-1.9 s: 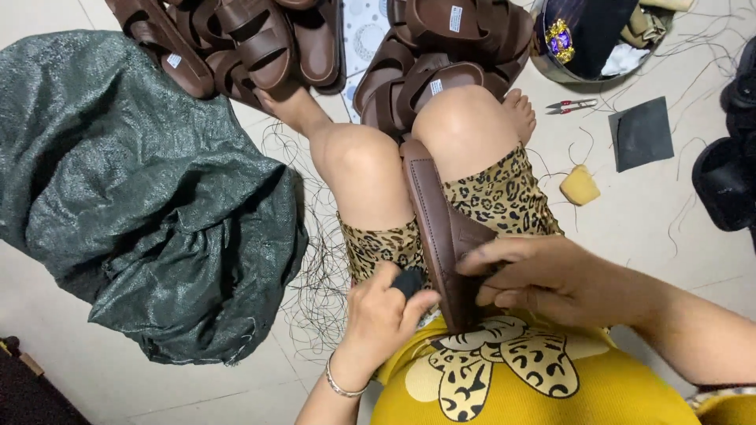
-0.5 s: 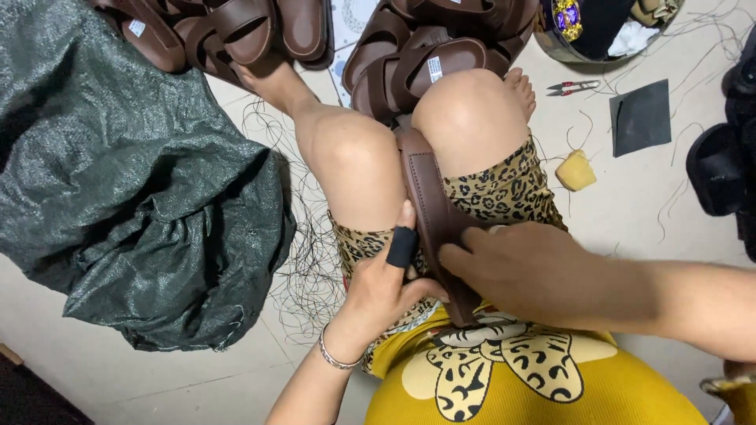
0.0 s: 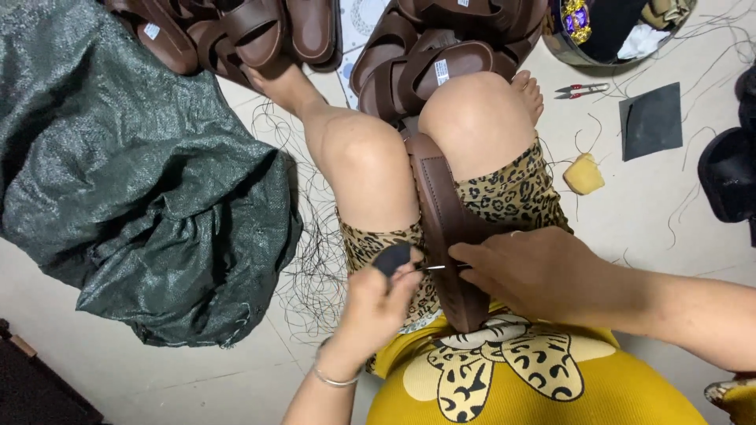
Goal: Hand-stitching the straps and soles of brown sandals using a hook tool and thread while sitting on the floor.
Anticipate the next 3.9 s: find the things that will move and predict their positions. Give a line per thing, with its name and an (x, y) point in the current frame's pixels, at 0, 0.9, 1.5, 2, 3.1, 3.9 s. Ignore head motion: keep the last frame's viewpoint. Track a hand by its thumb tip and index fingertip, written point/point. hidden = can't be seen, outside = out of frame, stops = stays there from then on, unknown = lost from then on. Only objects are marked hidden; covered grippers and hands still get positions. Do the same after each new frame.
hook tool with wooden handle: (446, 267) (531, 276) (503, 264) (487, 257) (506, 251) (457, 250)
left hand: (419, 278)/(428, 278) (441, 296)/(429, 287) (428, 271)/(429, 248) (424, 275)/(424, 251) (442, 287)/(405, 299) (446, 286)/(417, 208)
right hand: (482, 280)/(460, 251) (490, 303)/(500, 312) (478, 289)/(475, 255) (513, 241)/(483, 224) (519, 266)/(504, 274) (516, 265)/(463, 243)

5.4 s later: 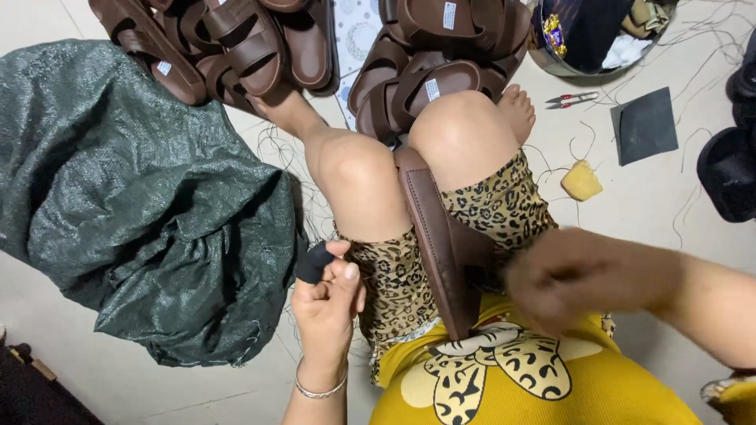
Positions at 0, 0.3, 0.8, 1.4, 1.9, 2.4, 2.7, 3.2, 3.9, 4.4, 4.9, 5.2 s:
hook tool with wooden handle: hidden (510, 259) (502, 254) (494, 250) (503, 246) (513, 240) (596, 135) (445, 255) (454, 250) (443, 252) (432, 254) (425, 255)
thin dark stitching thread: (376, 242) (386, 242) hidden hidden hidden (506, 194) (594, 101) hidden hidden hidden hidden hidden
left hand: (351, 266)/(344, 248) (364, 271)/(359, 251) (354, 274)/(357, 262) (429, 318)/(416, 321) (432, 290)/(400, 299) (433, 291)/(406, 319) (341, 285)/(353, 264) (437, 295)/(408, 218) (422, 277)/(397, 254) (448, 330)/(449, 321) (456, 325)/(455, 313) (459, 317)/(455, 311)
right hand: (519, 296)/(532, 311) (475, 280)/(483, 281) (510, 200)/(509, 198) (497, 260)/(490, 235) (478, 251)/(463, 204) (479, 215)/(507, 250) (562, 152)/(552, 113) (501, 263)/(450, 247) (460, 256)/(443, 236) (507, 258)/(456, 243) (498, 266)/(450, 242) (460, 254)/(461, 252)

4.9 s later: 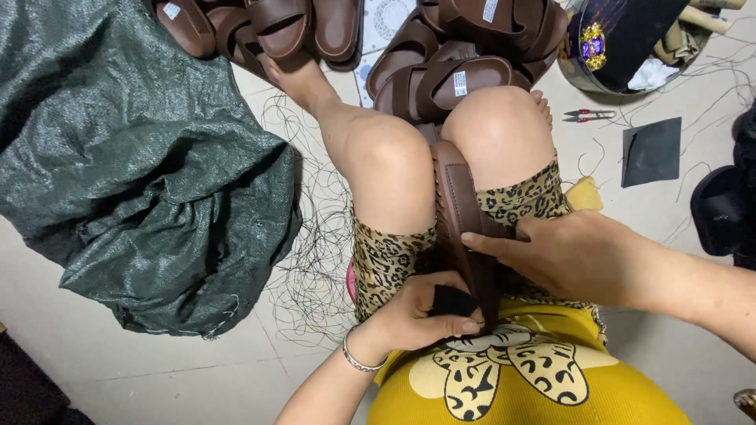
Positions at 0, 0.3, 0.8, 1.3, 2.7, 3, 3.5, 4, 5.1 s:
hook tool with wooden handle: (453, 251) (446, 251) (525, 246) (577, 249) hidden hidden hidden (464, 246) (558, 248)
thin dark stitching thread: hidden hidden hidden (494, 249) hidden hidden hidden hidden (426, 231)
left hand: (479, 328)/(476, 315) (479, 319)/(475, 313) (436, 271)/(431, 245) (420, 267)/(418, 244) (466, 297)/(470, 274) (458, 280)/(423, 297) (323, 243)/(306, 222) (457, 285)/(434, 201) (426, 243)/(416, 223)
right hand: (517, 272)/(474, 241) (482, 255)/(484, 253) (580, 261)/(514, 237) (534, 276)/(535, 269) (533, 258)/(520, 242) (546, 231)/(500, 244) (569, 214)/(560, 216) (528, 263)/(474, 239) (578, 247)/(544, 207)

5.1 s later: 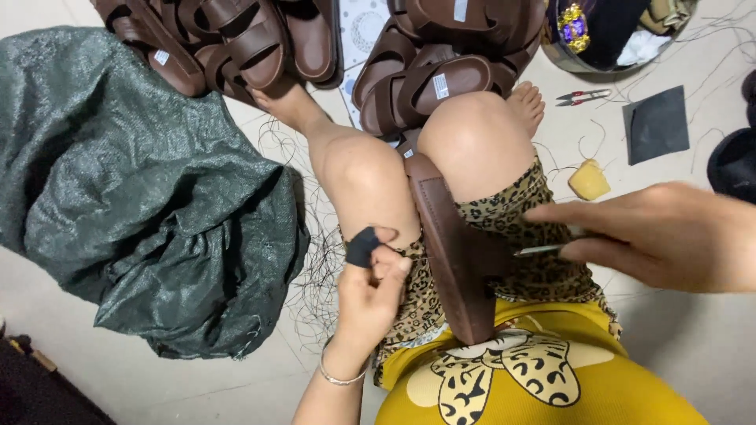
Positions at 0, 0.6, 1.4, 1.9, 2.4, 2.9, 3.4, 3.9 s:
hook tool with wooden handle: (543, 249) (524, 257) (519, 232) (517, 218) (488, 278) hidden hidden hidden
thin dark stitching thread: (408, 248) (457, 258) (457, 253) (458, 250) (474, 230) (489, 212) (377, 236) (463, 233)
left hand: (408, 260)/(397, 241) (422, 269)/(411, 255) (404, 301)/(402, 283) (454, 284)/(421, 265) (453, 342)/(443, 332) (428, 321)/(448, 314) (260, 190)/(282, 171) (253, 249)/(255, 242)
right hand: (562, 246)/(525, 209) (482, 276)/(480, 277) (492, 225)/(493, 238) (482, 242)/(477, 220) (460, 285)/(442, 289) (557, 194)/(559, 151) (500, 271)/(483, 298) (539, 196)/(520, 170)

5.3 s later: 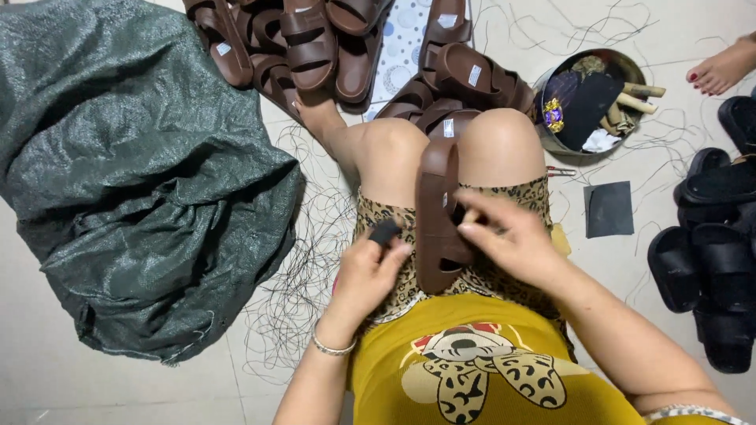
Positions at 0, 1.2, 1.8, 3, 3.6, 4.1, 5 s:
brown sandal: (439, 217) (443, 213) (445, 208) (454, 205) (451, 215) stops
hook tool with wooden handle: (470, 217) (452, 236) (458, 232) (551, 263) (544, 259) (539, 255) (491, 257)
left hand: (410, 252)/(402, 222) (441, 269)/(433, 187) (448, 255)/(440, 182) (468, 266)/(434, 210) (474, 272)/(427, 205) (419, 279)/(424, 267) (476, 297)/(431, 223)
right hand: (470, 223)/(470, 188) (489, 249)/(460, 236) (488, 240)/(467, 230) (520, 276)/(517, 279) (537, 271)/(534, 263) (514, 271)/(509, 233) (499, 264)/(500, 253)

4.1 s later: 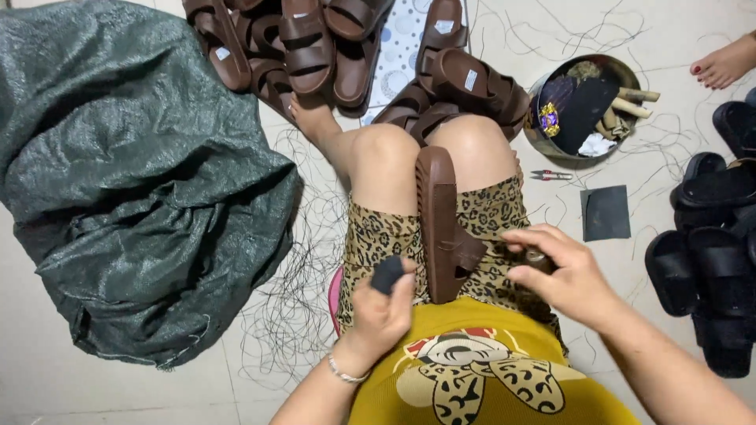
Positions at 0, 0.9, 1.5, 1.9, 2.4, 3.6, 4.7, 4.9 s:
brown sandal: (443, 227) (446, 222) (446, 220) (451, 246) (444, 240) (468, 199) (444, 228) (445, 225)
hook tool with wooden handle: (534, 256) (486, 259) (472, 229) (555, 211) (667, 187) hidden (445, 236) (449, 233)
thin dark stitching thread: (484, 237) hidden hidden hidden (457, 240) hidden hidden hidden
left hand: (413, 280)/(418, 269) (471, 298)/(426, 224) (480, 305)/(417, 211) (485, 301)/(430, 205) (455, 300)/(411, 239) (374, 102)/(403, 117) (439, 251)/(428, 163) (441, 252)/(428, 165)
right hand: (509, 272)/(504, 234) (494, 265)/(495, 254) (483, 236)/(497, 235) (488, 207)/(496, 208) (640, 181)/(641, 166) (517, 262)/(501, 267) (498, 261)/(458, 230) (485, 250)/(457, 228)

